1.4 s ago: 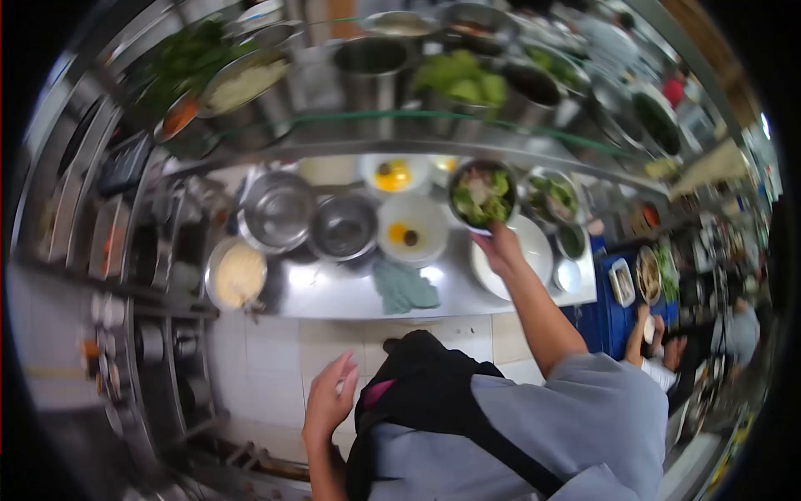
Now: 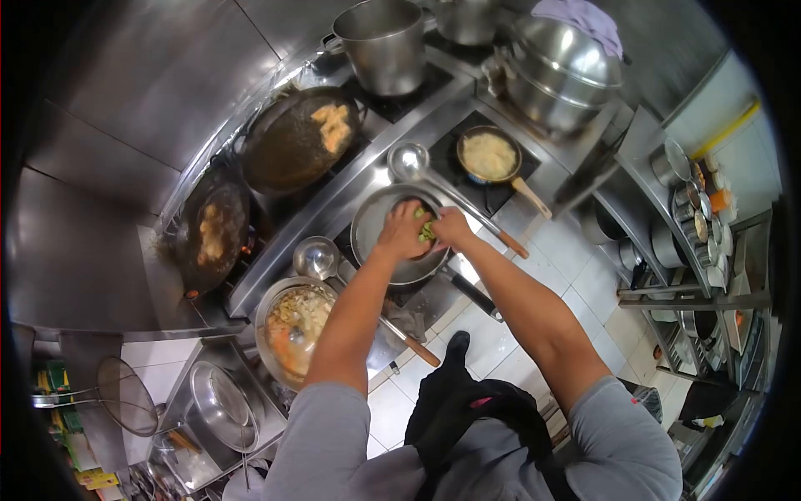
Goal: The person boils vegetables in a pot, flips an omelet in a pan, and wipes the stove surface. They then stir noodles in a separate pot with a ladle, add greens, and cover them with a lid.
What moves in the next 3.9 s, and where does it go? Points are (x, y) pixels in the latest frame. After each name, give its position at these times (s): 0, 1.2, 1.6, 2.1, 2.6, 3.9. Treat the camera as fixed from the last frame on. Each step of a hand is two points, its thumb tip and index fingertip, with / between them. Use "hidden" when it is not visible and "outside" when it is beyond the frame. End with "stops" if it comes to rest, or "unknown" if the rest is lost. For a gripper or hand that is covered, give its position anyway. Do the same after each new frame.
small steel mixing bowl: (418, 230) (546, 360) outside outside outside hidden
small steel mixing bowl: outside outside outside outside outside (441, 231)
left hand: (431, 240)/(431, 217) (531, 367)/(530, 345) outside outside outside (451, 252)/(457, 219)
right hand: (432, 224)/(433, 219) (563, 392)/(563, 380) outside outside outside (463, 237)/(462, 231)

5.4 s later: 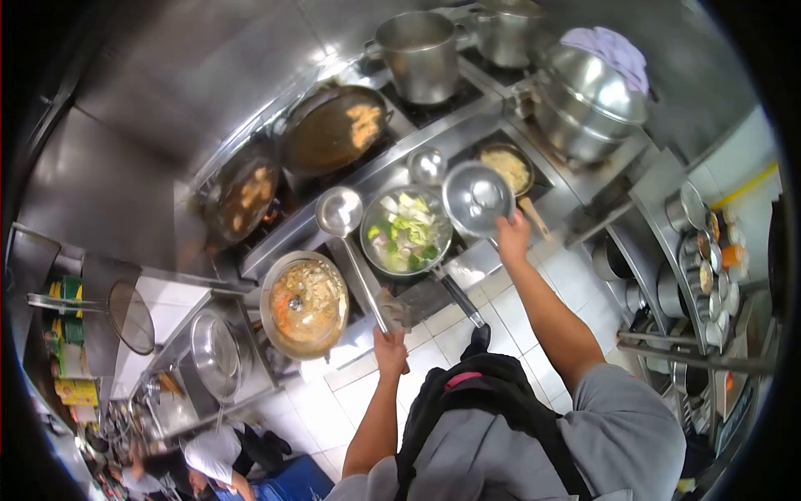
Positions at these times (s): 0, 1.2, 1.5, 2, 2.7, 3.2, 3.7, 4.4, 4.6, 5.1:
small steel mixing bowl: (478, 198) (559, 320) (556, 292) (560, 401) outside outside hidden hidden hidden hidden
steel ladle with wooden handle: (362, 276) (387, 301) (377, 296) hidden hidden (384, 283) stops
small frying pan with wooden handle: (507, 170) (507, 170) (507, 170) (507, 170) (507, 170) (507, 170) (507, 170) (509, 174) (505, 162) (323, 142)
round golden omelet: (506, 169) (506, 169) (506, 169) (506, 169) (506, 169) (506, 169) (506, 169) (512, 172) (504, 162) (324, 142)
left hand: (403, 332)/(393, 331) (383, 374)/(373, 352) (391, 369)/(378, 348) (525, 360)/(528, 367) (502, 482)/(508, 482) (480, 356)/(474, 353) (514, 284)/(513, 287) (521, 212)/(526, 228) (525, 206)/(532, 222) (345, 179)/(360, 199)
right hand: (501, 218)/(501, 216) (572, 344)/(573, 338) (573, 317)/(571, 311) (555, 424)/(555, 421) outside (525, 465)/(524, 463) (556, 457)/(554, 459) (634, 351)/(631, 352) (644, 331)/(640, 331) (630, 305)/(627, 304)

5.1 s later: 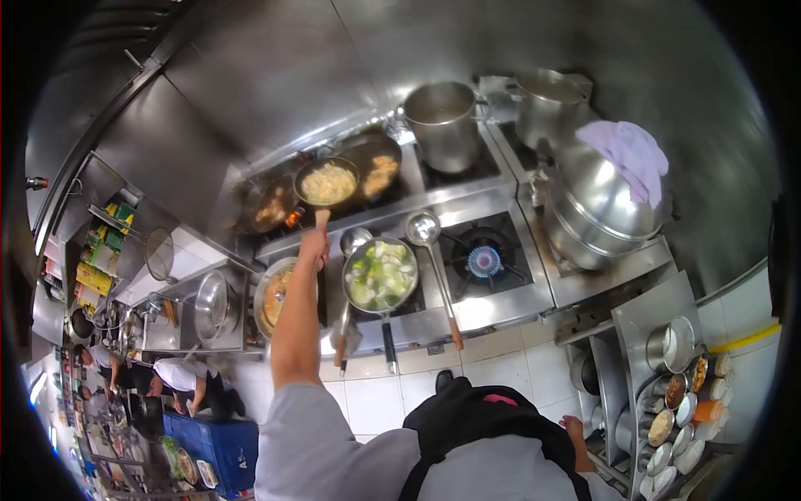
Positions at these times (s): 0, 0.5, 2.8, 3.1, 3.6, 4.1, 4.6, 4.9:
small frying pan with wooden handle: (327, 184) (283, 134) (488, 252) stops
round golden omelet: (328, 184) (273, 115) (488, 251) stops
long wooden chopstick: hidden hidden (116, 266) (222, 362) (341, 312) (462, 256) (459, 239) (471, 230)
long wooden chopstick: hidden hidden (117, 267) (224, 364) (472, 339) (495, 267) (496, 251) (503, 237)
left hand: (323, 220)/(328, 237) (278, 174)/(281, 193) (112, 280)/(113, 269) (200, 358)/(208, 354) (394, 326)/(403, 318) (449, 256)/(445, 254) (441, 238)/(446, 237) (453, 231)/(451, 231)
right hand: (568, 418)/(567, 416) (549, 421)/(548, 420) (308, 404)/(312, 402) (227, 378)/(228, 367) (469, 366)/(477, 351) (506, 274)/(507, 273) (508, 262)/(510, 263) (517, 246)/(518, 250)

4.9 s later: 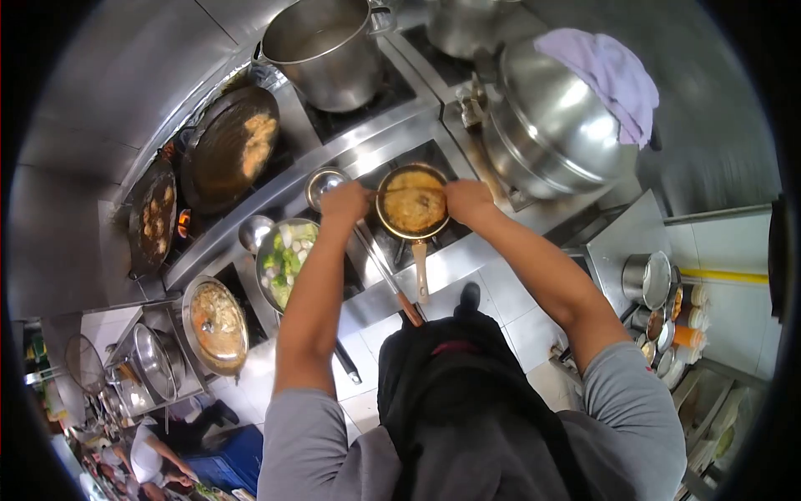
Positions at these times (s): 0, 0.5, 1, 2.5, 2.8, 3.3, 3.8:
long wooden chopstick: (388, 190) (398, 190) (395, 218) (395, 228) (408, 206) (394, 194) (381, 206)
long wooden chopstick: (433, 189) (440, 182) (441, 212) (453, 221) (462, 207) (447, 185) (423, 204)
left hand: (365, 200)/(362, 198) (377, 199)/(383, 195) (367, 227)/(379, 218) (374, 235)/(383, 227) (394, 213)/(392, 208) (371, 195)/(366, 194) (355, 206)/(346, 206)
right hand: (455, 199)/(457, 201) (463, 192)/(463, 189) (469, 219)/(468, 216) (480, 229)/(481, 228) (479, 213)/(480, 211) (464, 194)/(462, 194) (446, 211)/(446, 208)

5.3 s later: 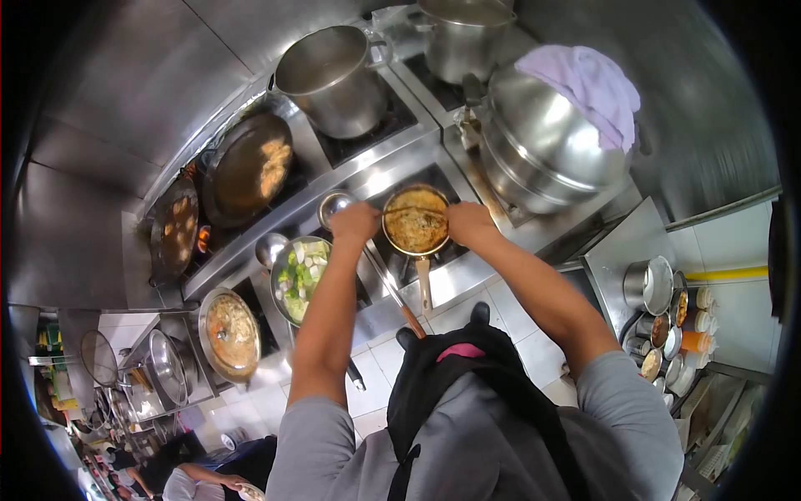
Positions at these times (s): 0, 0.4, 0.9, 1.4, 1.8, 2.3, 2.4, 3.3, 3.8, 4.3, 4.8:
steel ladle with wooden handle: (377, 264) (377, 264) (377, 264) (377, 264) (377, 264) (371, 264) (364, 277) (228, 249) (225, 266) (377, 277) (379, 270)
long wooden chopstick: (393, 210) (417, 221) (401, 236) (400, 221) (386, 225) (464, 304) (499, 278) (513, 289) (507, 307) (512, 295) (534, 302)
long wooden chopstick: (434, 212) (453, 223) (444, 232) (447, 218) (443, 216) (462, 259) (491, 259) (515, 282) (509, 305) (516, 295) (536, 302)
left hand: (374, 220)/(373, 217) (400, 225)/(395, 222) (379, 247)/(387, 239) (384, 226)/(379, 228) (371, 251)/(374, 241) (408, 304)/(400, 304) (397, 313)/(394, 311) (242, 275)/(243, 272) (236, 311)/(236, 310) (367, 326)/(374, 313) (385, 319)/(381, 300)
right hand: (455, 224)/(458, 223) (473, 229)/(475, 225) (472, 238)/(473, 237) (470, 226)/(471, 226) (456, 231)/(461, 229) (464, 263)/(471, 276) (495, 266)/(499, 278) (517, 284)/(514, 288) (505, 307)/(503, 310) (514, 313)/(507, 313) (532, 320)/(528, 320)

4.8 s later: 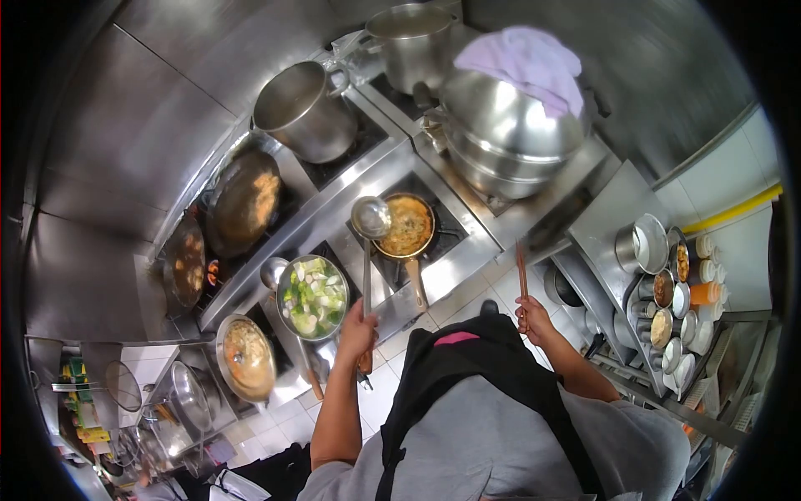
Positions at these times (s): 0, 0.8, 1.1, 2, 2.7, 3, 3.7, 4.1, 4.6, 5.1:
steel ladle with wooden handle: (367, 273) (397, 280) (378, 270) (374, 280) stops
long wooden chopstick: (522, 283) (551, 303) (547, 333) (550, 319) (560, 277) (550, 280) (606, 233) (606, 231) (563, 278) (563, 278)
long wooden chopstick: (524, 283) (554, 304) (550, 335) (554, 320) (565, 276) (554, 279) (609, 233) (610, 232) (563, 278) (563, 278)
left hand: (377, 316)/(373, 300) (410, 321)/(407, 307) (393, 319)/(377, 299) (410, 284)/(411, 293) (415, 281)/(423, 295) (418, 282)/(424, 292) (404, 329)/(389, 324) (401, 351)/(392, 350) (351, 361)/(354, 358) (308, 409)/(307, 405)
right hand: (523, 300)/(520, 302) (552, 324)/(547, 325) (549, 357)/(544, 358) (557, 345)/(551, 345) (574, 299)/(567, 301) (565, 303)/(558, 306) (600, 253)/(609, 238) (602, 253)/(609, 239) (486, 323)/(482, 309) (311, 387)/(324, 385)

